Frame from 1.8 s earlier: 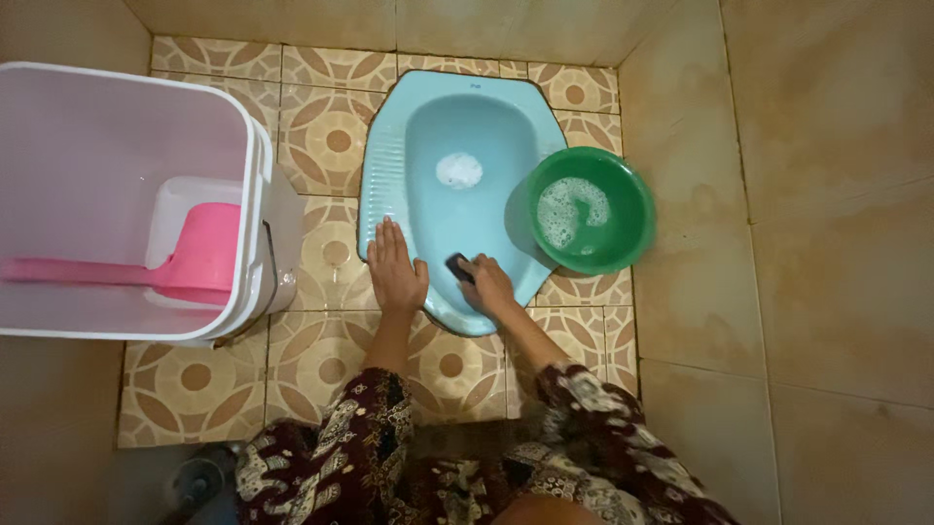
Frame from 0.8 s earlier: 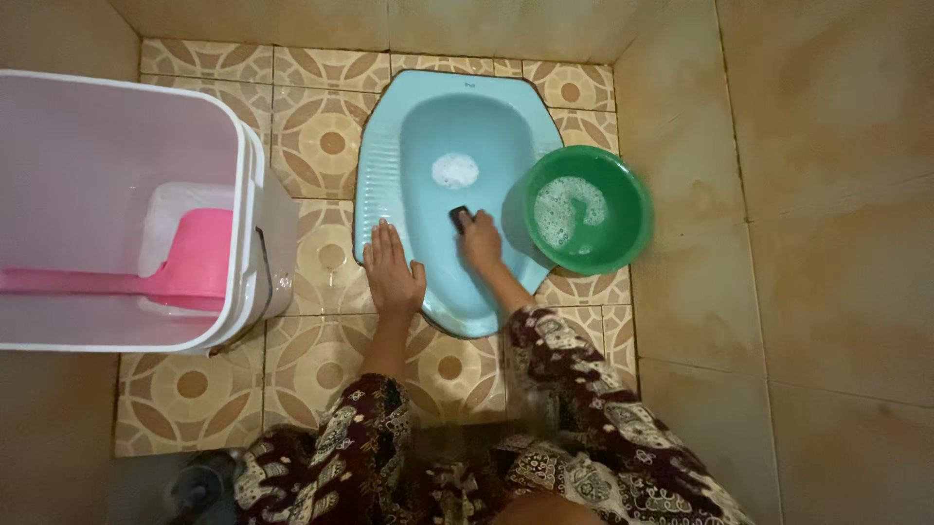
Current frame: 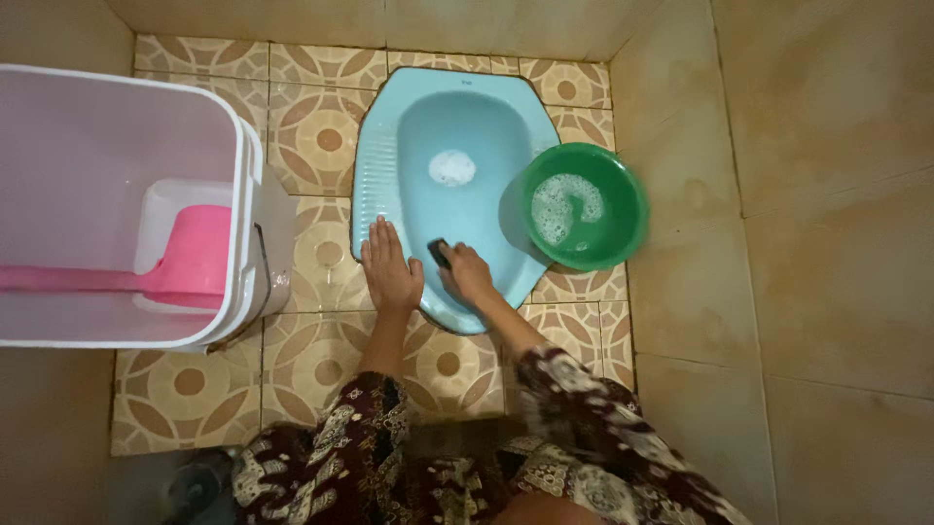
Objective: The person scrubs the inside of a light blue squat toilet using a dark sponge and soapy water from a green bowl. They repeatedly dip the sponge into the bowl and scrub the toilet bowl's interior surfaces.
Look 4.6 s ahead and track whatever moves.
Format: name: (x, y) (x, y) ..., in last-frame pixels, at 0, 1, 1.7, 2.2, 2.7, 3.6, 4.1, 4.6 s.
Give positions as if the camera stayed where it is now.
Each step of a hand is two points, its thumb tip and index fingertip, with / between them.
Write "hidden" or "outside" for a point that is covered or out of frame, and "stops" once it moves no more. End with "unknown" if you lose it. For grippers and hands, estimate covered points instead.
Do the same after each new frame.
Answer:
dark scrubbing sponge: (441, 254) (445, 223) (432, 217) (440, 243) (444, 271) (455, 228) (477, 236) (482, 238)
right hand: (445, 272)/(444, 249) (446, 238)/(446, 215) (430, 232)/(432, 211) (441, 260)/(442, 236) (446, 288)/(446, 263) (451, 248)/(455, 222) (473, 249)/(476, 230) (482, 254)/(483, 234)

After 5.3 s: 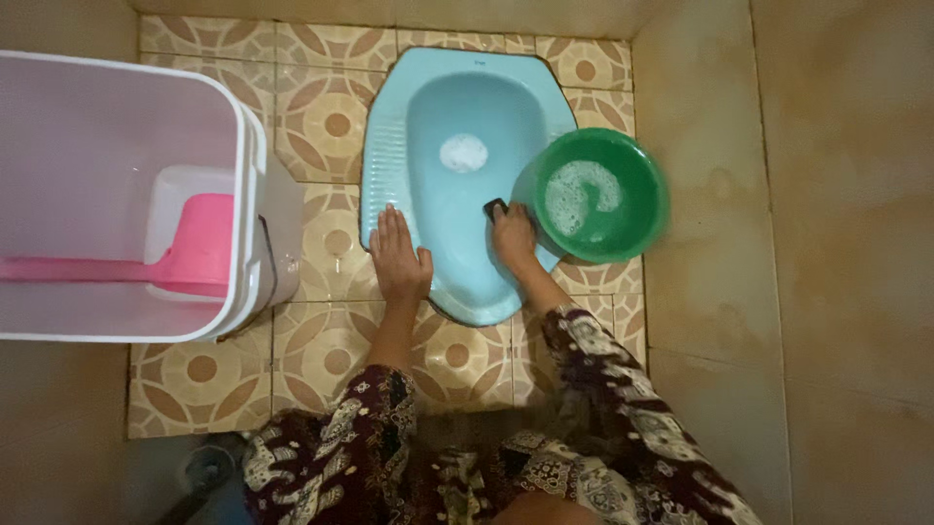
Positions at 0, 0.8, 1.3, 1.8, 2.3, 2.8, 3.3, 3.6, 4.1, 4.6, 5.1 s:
dark scrubbing sponge: (495, 210) (468, 207) (450, 222) (448, 248) (433, 203) (431, 182) (433, 208) (437, 222) (462, 203) (483, 199) (491, 225)
right hand: (495, 217)/(497, 204) (465, 225)/(469, 207) (450, 239)/(451, 214) (450, 264)/(450, 239) (432, 218)/(435, 196) (424, 195)/(430, 176) (430, 220)/(434, 199) (434, 236)/(437, 215) (465, 220)/(464, 198) (486, 211)/(485, 198) (496, 234)/(497, 223)

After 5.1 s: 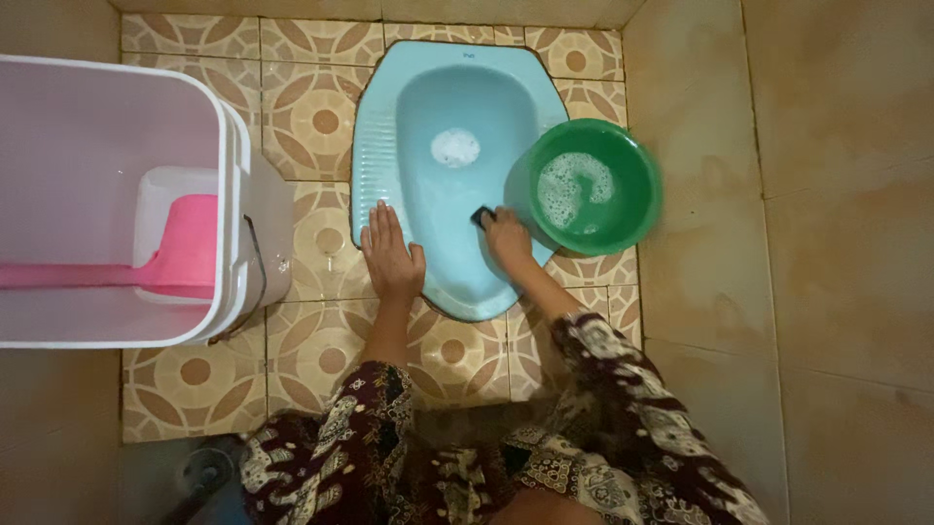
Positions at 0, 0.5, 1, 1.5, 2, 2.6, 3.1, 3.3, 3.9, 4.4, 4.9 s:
dark scrubbing sponge: (483, 219) (465, 253) (447, 253) (424, 209) (429, 227) (504, 279) (510, 314) (538, 297) (512, 313) (492, 301) (441, 274)
left hand: (411, 244)/(387, 207) (412, 244)/(386, 206) (412, 242)/(387, 205) (411, 238)/(389, 201) (417, 239)/(402, 208) (438, 302)/(416, 275) (459, 334)/(434, 305) (459, 336)/(435, 308) (457, 342)/(437, 314) (459, 344)/(439, 314) (427, 287)/(406, 258)
right hand: (488, 228)/(489, 216) (475, 264)/(466, 245) (452, 269)/(450, 242) (426, 229)/(425, 203) (428, 238)/(429, 215) (502, 291)/(508, 275) (517, 318)/(516, 320) (546, 293)/(542, 290) (517, 323)/(515, 320) (495, 313)/(499, 300) (439, 286)/(441, 266)

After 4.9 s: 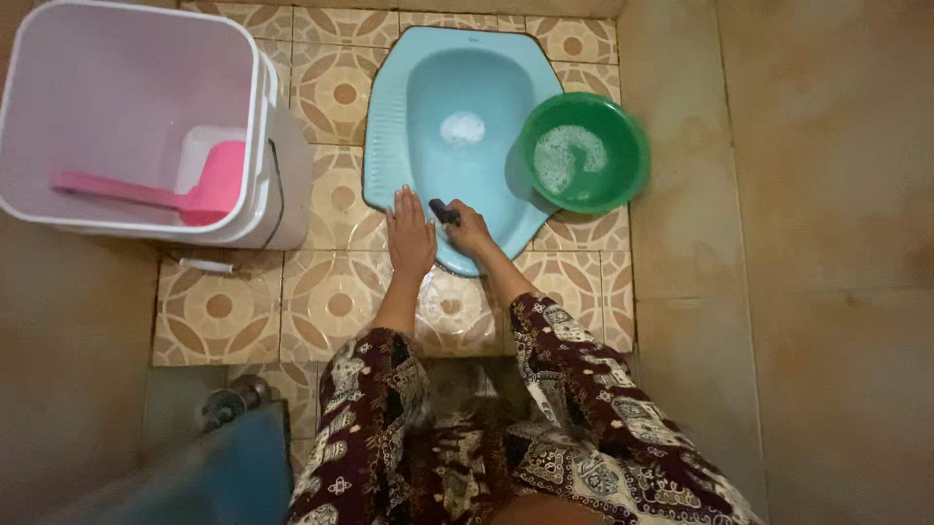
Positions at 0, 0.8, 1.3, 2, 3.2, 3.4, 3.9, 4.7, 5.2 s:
dark scrubbing sponge: (444, 213) (430, 125) (453, 106) (470, 110) (483, 97) (493, 101) (481, 97) (470, 133) (439, 131)
left hand: (430, 220)/(412, 191) (420, 168)/(401, 134) (418, 180)/(401, 148) (420, 177)/(405, 146) (423, 167)/(407, 137) (425, 167)/(408, 136) (425, 162)/(409, 132) stops
right hand: (441, 223)/(444, 206) (424, 136)/(429, 119) (448, 99)/(467, 103) (466, 101)/(480, 113) (478, 109)/(476, 99) (482, 111)/(478, 99) (479, 114)/(472, 102) (473, 142)/(476, 135) (440, 144)/(444, 128)

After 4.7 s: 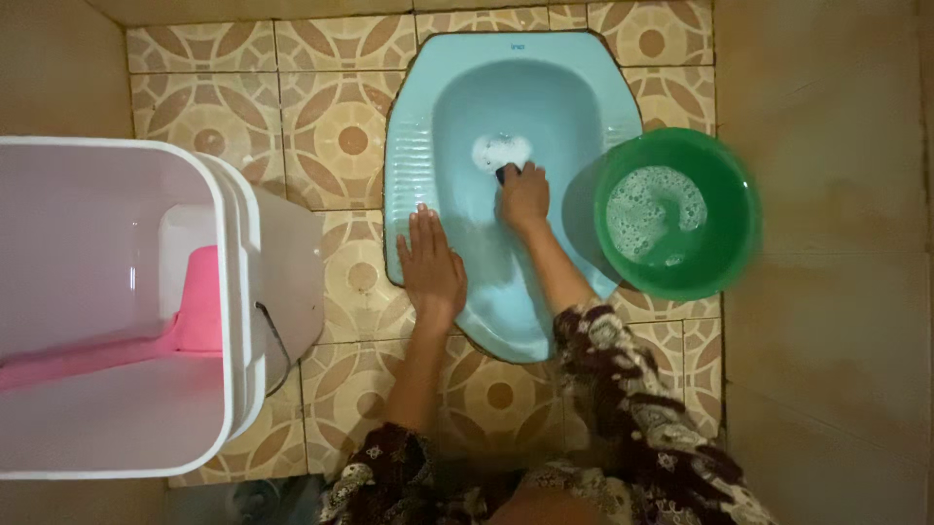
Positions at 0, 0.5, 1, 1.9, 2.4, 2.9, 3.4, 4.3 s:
dark scrubbing sponge: (508, 174) (469, 177) (477, 194) (496, 269) (488, 287) (509, 307) (486, 309) (474, 296)
left hand: (451, 252)/(430, 213) (450, 247)/(430, 210) (448, 249)/(429, 209) (447, 268)/(429, 231) (462, 310)/(445, 278) (457, 318)/(448, 284) (456, 319)/(446, 286) (453, 316)/(434, 285)
right hand: (511, 186)/(516, 174) (471, 194)/(476, 172) (481, 217)/(486, 199) (500, 290)/(502, 272) (497, 304)/(494, 288) (518, 317)/(517, 305) (491, 325)/(494, 302) (473, 313)/(478, 294)

